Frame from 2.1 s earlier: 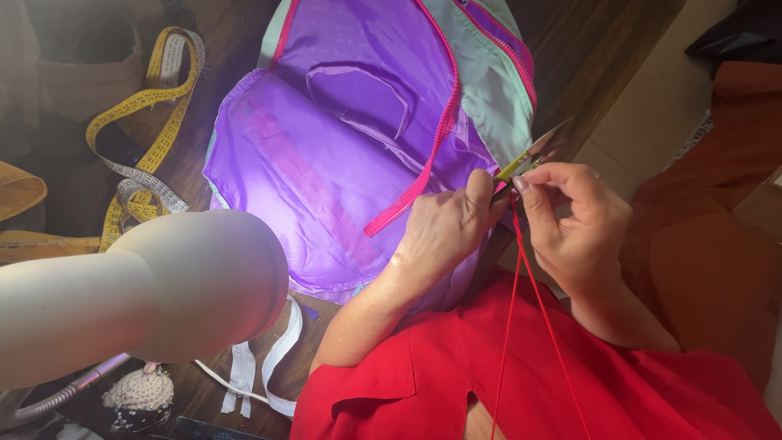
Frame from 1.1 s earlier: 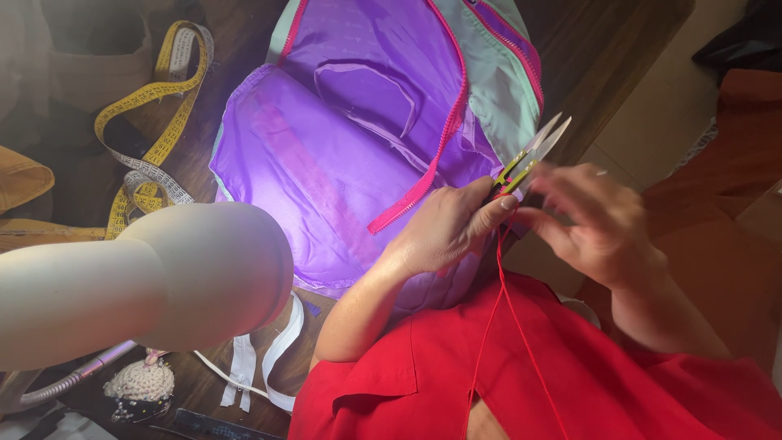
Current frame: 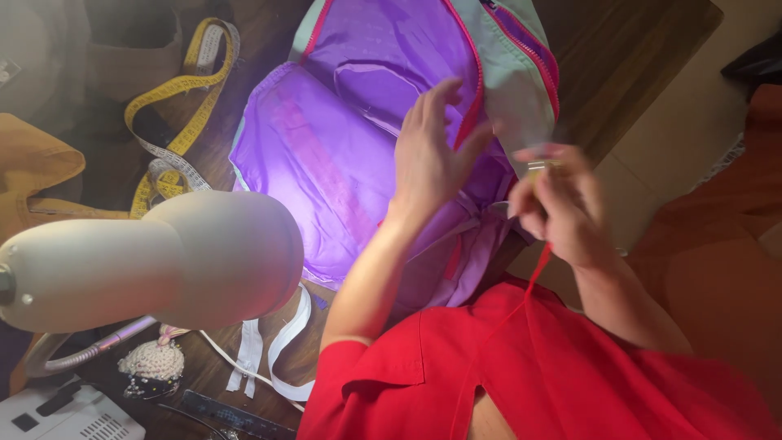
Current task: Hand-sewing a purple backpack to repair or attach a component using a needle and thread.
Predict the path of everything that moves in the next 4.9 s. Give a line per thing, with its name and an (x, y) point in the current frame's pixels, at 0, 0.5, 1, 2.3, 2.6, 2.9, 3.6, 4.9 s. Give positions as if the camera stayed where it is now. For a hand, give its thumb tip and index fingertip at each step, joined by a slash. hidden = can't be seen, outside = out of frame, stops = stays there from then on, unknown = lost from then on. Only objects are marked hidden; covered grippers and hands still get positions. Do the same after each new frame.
purple and mint backpack: (401, 139) (396, 124) (390, 124) (376, 130) (379, 129) (378, 130) (384, 123) (389, 135)
yellow thread snips with red cord: (538, 171) (500, 154) (500, 156) (477, 146) (480, 149) (479, 150) (492, 156) (481, 186)
left hand: (497, 127)/(457, 84) (470, 104)/(472, 106) (459, 111)/(460, 111) (446, 115)/(453, 118) (450, 116)/(458, 118) (448, 117)/(456, 118) (442, 145)/(454, 151) (449, 156)/(451, 163)
right hand: (545, 168)/(521, 160) (507, 125)/(480, 159) (505, 132)/(487, 165) (480, 126)/(471, 162) (482, 130)/(471, 165) (482, 129)/(470, 165) (444, 156)/(461, 149) (495, 180)/(474, 198)

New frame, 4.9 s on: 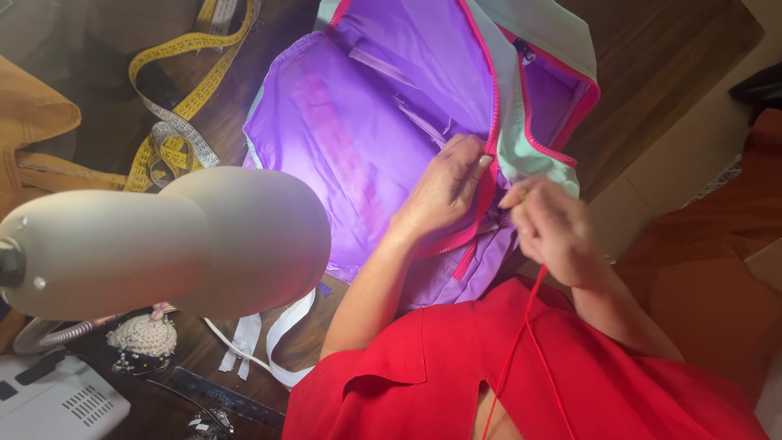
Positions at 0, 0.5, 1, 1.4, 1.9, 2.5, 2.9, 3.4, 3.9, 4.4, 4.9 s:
purple and mint backpack: (428, 128) (422, 133) (420, 132) (419, 131) (420, 135) (418, 135) (418, 136) (419, 137) (422, 134) (451, 132) (443, 128)
yellow thread snips with red cord: (518, 193) (517, 194) (513, 178) (511, 177) (516, 182) (512, 179) (515, 178) (512, 172) (526, 186) (541, 203) (566, 189)
left hand: (490, 158)/(490, 165) (487, 159)/(490, 165) (488, 160)/(489, 167) (488, 161)/(489, 166) (489, 162)/(492, 165) (489, 163)/(492, 166) (490, 164)/(493, 169) (491, 165)/(493, 170) (487, 163)/(493, 166) (532, 163)/(494, 161) (487, 146)/(486, 171)
right hand: (536, 188)/(508, 204) (525, 185)/(504, 205) (521, 180)/(508, 205) (519, 178)/(508, 204) (523, 183)/(510, 207) (518, 180)/(508, 208) (522, 179)/(508, 203) (517, 174)/(506, 200) (518, 182)/(512, 209) (499, 197)/(514, 197) (517, 175)/(529, 191)

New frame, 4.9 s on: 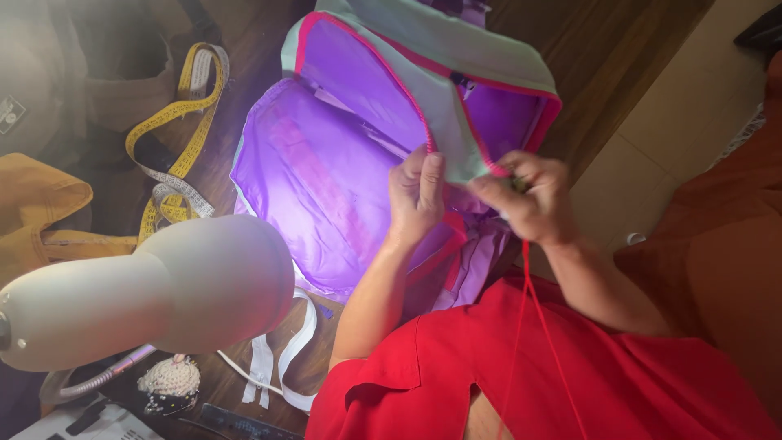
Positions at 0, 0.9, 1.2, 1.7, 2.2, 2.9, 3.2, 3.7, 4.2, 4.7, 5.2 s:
yellow thread snips with red cord: (517, 183) (491, 204) (485, 200) (483, 196) (483, 197) (474, 180) (473, 179) (481, 192) (479, 174) (488, 182) (517, 170)
left hand: (435, 156)/(442, 179) (452, 138)/(462, 170) (449, 138)/(458, 169) (453, 137)/(461, 168) (449, 136)/(461, 167) (447, 137)/(458, 167) (448, 136)/(458, 167) (451, 136)/(461, 167) (457, 139)/(463, 166) (449, 140)/(456, 166) (463, 152)/(457, 172)
right hand: (468, 178)/(484, 190) (507, 188)/(483, 207) (497, 178)/(474, 203) (491, 178)/(474, 207) (490, 177)/(472, 205) (480, 181)/(471, 201) (480, 182)/(469, 209) (489, 173)/(471, 200) (487, 176)/(477, 206) (459, 176)/(475, 168) (489, 158)/(504, 157)

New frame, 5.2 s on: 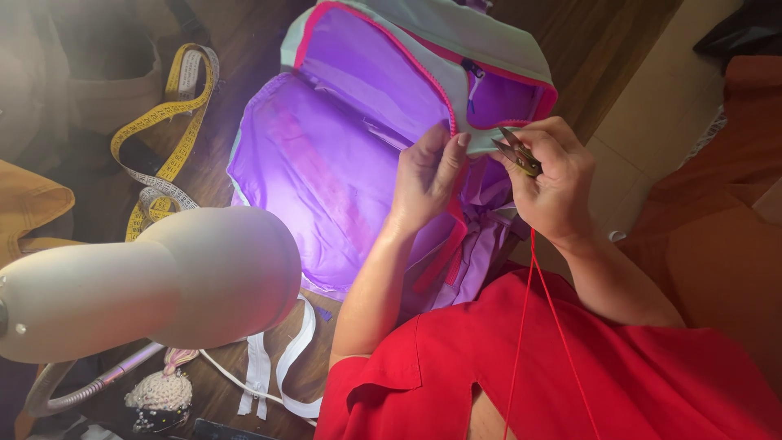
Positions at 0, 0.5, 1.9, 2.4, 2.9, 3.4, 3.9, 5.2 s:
purple and mint backpack: (392, 144) (401, 144) (397, 144) (396, 144) (397, 145) (398, 142) (400, 146) (406, 162)
yellow thread snips with red cord: (519, 154) (570, 156) (501, 190) (494, 182) (488, 164) (488, 164) (504, 180) (487, 188)
left hand: (466, 139)/(459, 160) (470, 137)/(460, 164) (461, 131)/(468, 152) (461, 131)/(469, 154) (464, 132)/(470, 156) (463, 134)/(469, 155) (467, 138)/(461, 155) (456, 187)/(453, 194)
right hand: (491, 144)/(506, 141) (534, 151)/(557, 146) (512, 172)/(493, 198) (504, 165)/(483, 192) (496, 164)/(484, 191) (497, 162)/(482, 191) (473, 170)/(487, 160) (474, 180)/(484, 181)

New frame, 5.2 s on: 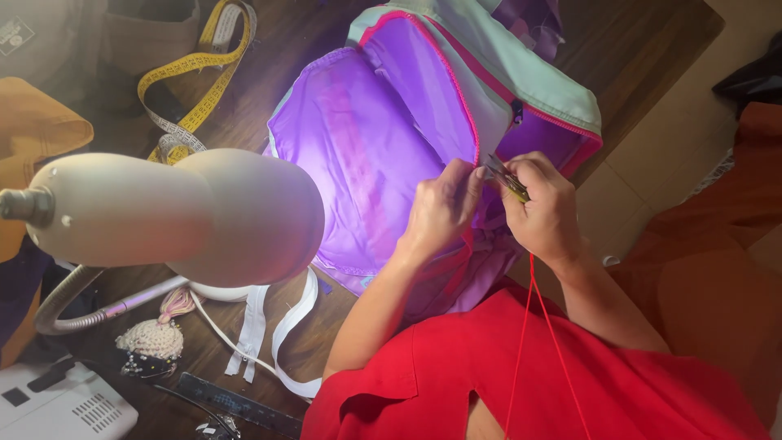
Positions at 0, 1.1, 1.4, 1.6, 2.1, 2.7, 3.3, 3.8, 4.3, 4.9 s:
purple and mint backpack: (434, 144) (441, 156) (441, 155) (439, 156) (439, 156) (439, 154) (440, 154) (442, 155) (443, 163) (442, 164)
yellow thread snips with red cord: (510, 181) (497, 232) (491, 222) (493, 221) (482, 190) (487, 193) (486, 192) (487, 193) (539, 207) (491, 246)
left hand: (480, 175)/(476, 182) (466, 163)/(474, 183) (466, 163)/(473, 182) (466, 164)/(473, 183) (467, 166)/(473, 187) (468, 166)/(475, 184) (469, 166)/(475, 185) (471, 168)/(476, 185) (475, 198)/(467, 203) (457, 175)/(440, 180)
right hand: (498, 171)/(508, 174) (509, 211)/(478, 223) (504, 203)/(475, 214) (505, 199)/(479, 213) (483, 199)/(479, 218) (491, 193)/(481, 214) (493, 192)/(482, 217) (493, 198)/(483, 221) (520, 182)/(525, 188) (469, 230)/(467, 231)

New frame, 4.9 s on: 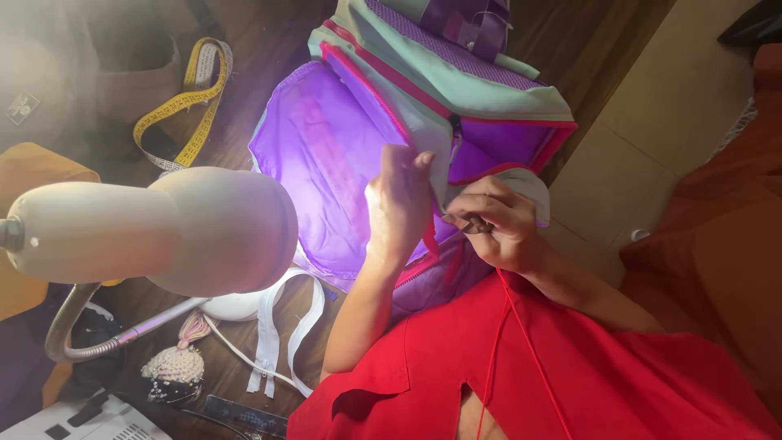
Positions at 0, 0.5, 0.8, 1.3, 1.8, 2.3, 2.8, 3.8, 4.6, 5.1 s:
yellow thread snips with red cord: (474, 222) (527, 214) (471, 196) (459, 185) (459, 185) (458, 176) (459, 178) hidden (457, 170) (463, 171)
left hand: (428, 157)/(414, 166) (432, 152)/(447, 163) (424, 148)/(440, 160) (427, 150)/(441, 160) (431, 150)/(445, 161) (431, 150)/(444, 161) (429, 149)/(444, 161) (423, 150)/(440, 168) stops
right hand: (450, 210)/(448, 211) (497, 201)/(497, 214) (482, 187)/(458, 207) (468, 187)/(458, 215) (465, 180)/(458, 211) (463, 176)/(462, 209) (464, 176)/(462, 210) (465, 207)/(457, 209) (467, 169)/(471, 187) (472, 170)/(478, 188)

